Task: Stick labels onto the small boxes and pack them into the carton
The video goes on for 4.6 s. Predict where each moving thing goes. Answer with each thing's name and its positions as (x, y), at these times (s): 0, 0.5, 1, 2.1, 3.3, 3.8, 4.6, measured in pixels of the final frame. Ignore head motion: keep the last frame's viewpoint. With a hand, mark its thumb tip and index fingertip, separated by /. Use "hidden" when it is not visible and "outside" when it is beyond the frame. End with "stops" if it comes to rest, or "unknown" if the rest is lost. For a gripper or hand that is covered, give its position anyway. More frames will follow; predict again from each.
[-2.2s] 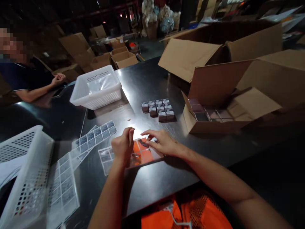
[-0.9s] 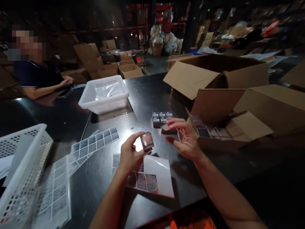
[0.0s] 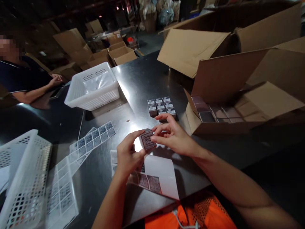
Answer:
small dark box: (147, 141) (144, 137) (127, 130) (147, 140) (153, 138) (151, 139) (144, 136)
label sheet with white backing: (152, 176) (152, 176) (135, 164) (136, 183) stops
square dark label: (149, 140) (145, 137) (127, 128) hidden hidden hidden hidden
square dark label: hidden hidden (138, 158) (151, 140) (153, 138) (150, 141) hidden
left hand: (151, 144)/(144, 132) (146, 141)/(139, 130) (130, 133)/(121, 126) (152, 149)/(143, 133) (151, 152)/(149, 136) (151, 150)/(148, 137) (146, 144)/(139, 129)
right hand: (152, 139)/(156, 121) (151, 135)/(158, 117) (145, 154)/(141, 151) (152, 137)/(156, 121) unknown

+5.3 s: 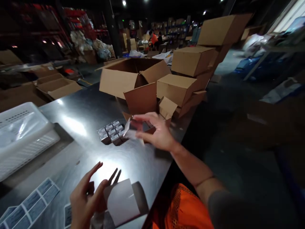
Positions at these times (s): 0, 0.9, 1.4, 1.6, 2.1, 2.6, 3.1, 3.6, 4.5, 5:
small dark box: (105, 138) (105, 138) (105, 138) (105, 138) (104, 136) (106, 144) (106, 165) (108, 168) (107, 168) (82, 166)
label sheet with white backing: (119, 202) (87, 208) (95, 193) (94, 195) (93, 195) (121, 192) (121, 192) (121, 192) (121, 192) (95, 191)
square dark label: hidden (90, 192) (90, 186) (91, 185) (79, 129) (81, 140) (101, 149) (100, 167) (101, 166) (77, 165)
right hand: (135, 137)/(132, 119) (92, 192)/(80, 184) (92, 178)/(88, 175) (92, 180)/(92, 177) (98, 143)/(85, 134) (99, 152)/(85, 147) (103, 151)/(111, 143) (102, 165)/(105, 146) (103, 165)/(105, 146) (102, 189)/(95, 178)

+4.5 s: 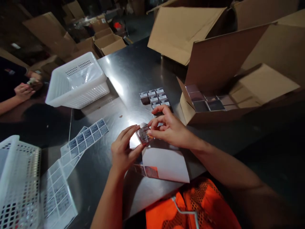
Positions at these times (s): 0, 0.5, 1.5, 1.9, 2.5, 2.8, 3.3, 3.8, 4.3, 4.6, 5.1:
small dark box: (144, 134) (122, 123) (111, 124) (138, 136) (141, 137) (141, 137) (142, 137) (142, 138) (141, 128) (140, 128) (142, 125)
label sheet with white backing: (161, 165) (136, 152) (128, 151) (171, 185) stops
square dark label: (145, 134) (123, 121) (111, 122) hidden hidden hidden hidden hidden hidden hidden hidden
square dark label: hidden (142, 154) (139, 165) (145, 136) (144, 138) (144, 138) (144, 138) (143, 139) hidden hidden hidden
left hand: (143, 141)/(139, 128) (126, 129)/(115, 121) (118, 127)/(106, 122) (139, 143)/(131, 130) (143, 144)/(136, 129) (143, 144)/(135, 129) (143, 144)/(136, 129) (142, 143)/(135, 127) (142, 141)/(135, 121) (142, 144)/(136, 125) (135, 146)/(135, 129)
right hand: (147, 133)/(152, 115) (142, 153)/(137, 141) (140, 161)/(142, 159) (150, 131)/(151, 113) (147, 134)/(151, 116) (147, 134)/(151, 116) (147, 134)/(152, 116) (144, 137)/(144, 115) (141, 128)/(138, 114) (142, 130)/(137, 116) (141, 135)/(136, 116)

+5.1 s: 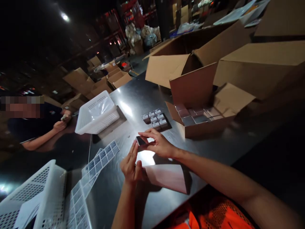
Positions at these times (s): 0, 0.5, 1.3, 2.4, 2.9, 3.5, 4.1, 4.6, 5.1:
small dark box: (142, 141) (201, 102) hidden hidden hidden hidden hidden hidden hidden
small dark box: (146, 118) (146, 118) (146, 118) (139, 122) (134, 151) (140, 156) (140, 156) (130, 147) (130, 149)
label sheet with white backing: (163, 177) (163, 177) (137, 172) (126, 178) (126, 178) (126, 178) (126, 178) (126, 178) (133, 174)
square dark label: hidden hidden (132, 162) (127, 108) (131, 131) (134, 155) (134, 156) (126, 147) (127, 149)
left hand: (138, 160)/(136, 145) (134, 161)/(134, 149) (119, 151)/(124, 142) (125, 153)/(125, 151) (132, 158)/(127, 147) (137, 161)/(132, 150) (138, 161)/(133, 150) (128, 154)/(120, 145) (126, 155)/(118, 147)
right hand: (141, 149)/(137, 135) (198, 111)/(193, 98) (135, 163)/(128, 157) (141, 125)/(129, 112) (134, 149)/(134, 138) (135, 153)/(137, 139) (134, 153)/(138, 138) (134, 165)/(132, 153) (132, 170)/(128, 164)

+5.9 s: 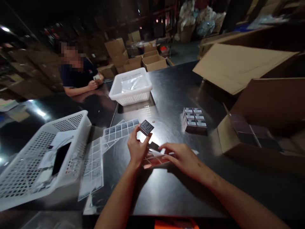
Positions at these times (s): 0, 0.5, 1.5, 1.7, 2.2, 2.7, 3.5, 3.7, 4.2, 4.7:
small dark box: (146, 128) (146, 128) (166, 142) (163, 142) (158, 140) (164, 146) (166, 146) (166, 145) (166, 145) (206, 161)
label sheet with white backing: (160, 158) (168, 152) (188, 196) stops
square dark label: (146, 127) (147, 126) (164, 141) (161, 142) (158, 139) hidden hidden hidden hidden hidden
square dark label: (155, 147) (161, 137) (175, 115) (173, 119) (190, 125) (173, 145) (172, 145) (172, 145) (170, 145) hidden
left hand: (149, 133)/(141, 125) (149, 131)/(143, 125) (166, 154)/(163, 134) (168, 152)/(161, 133) (161, 144)/(155, 131) (170, 154)/(161, 136) (172, 153)/(161, 136) (171, 152)/(161, 135) (168, 152)/(159, 136) (174, 162)/(165, 134)
right hand: (164, 155)/(159, 150) (163, 165)/(158, 169) (171, 150)/(178, 118) (168, 147)/(177, 123) (185, 129)/(188, 124) (178, 143)/(177, 127) (175, 144)/(178, 130) (175, 144)/(178, 130) (173, 143)/(178, 129) (209, 166)/(199, 135)

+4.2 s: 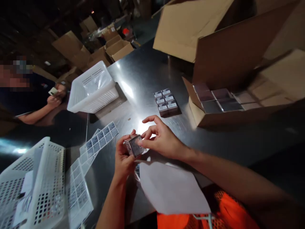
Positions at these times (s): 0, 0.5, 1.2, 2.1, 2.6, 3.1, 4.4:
small dark box: (135, 146) (167, 154) (218, 88) hidden hidden hidden hidden
small dark box: (163, 111) (163, 111) (163, 111) (163, 111) (163, 111) (162, 110) (147, 143)
label sheet with white backing: (171, 188) (171, 188) (171, 188) (150, 163) (155, 159) (158, 177) (158, 177)
square dark label: hidden hidden hidden (138, 159) (137, 173) (153, 96) (143, 145)
left hand: (140, 152)/(128, 138) (145, 162)/(132, 134) (130, 145)/(130, 134) (122, 139)/(127, 138) (123, 138)/(124, 138) (132, 139)/(135, 140) (142, 150)/(137, 138)
right hand: (138, 143)/(142, 124) (168, 162)/(157, 127) (220, 84)/(213, 85) (139, 157)/(134, 145) (138, 178)/(137, 176) (168, 114)/(155, 101) (145, 145)/(150, 125)

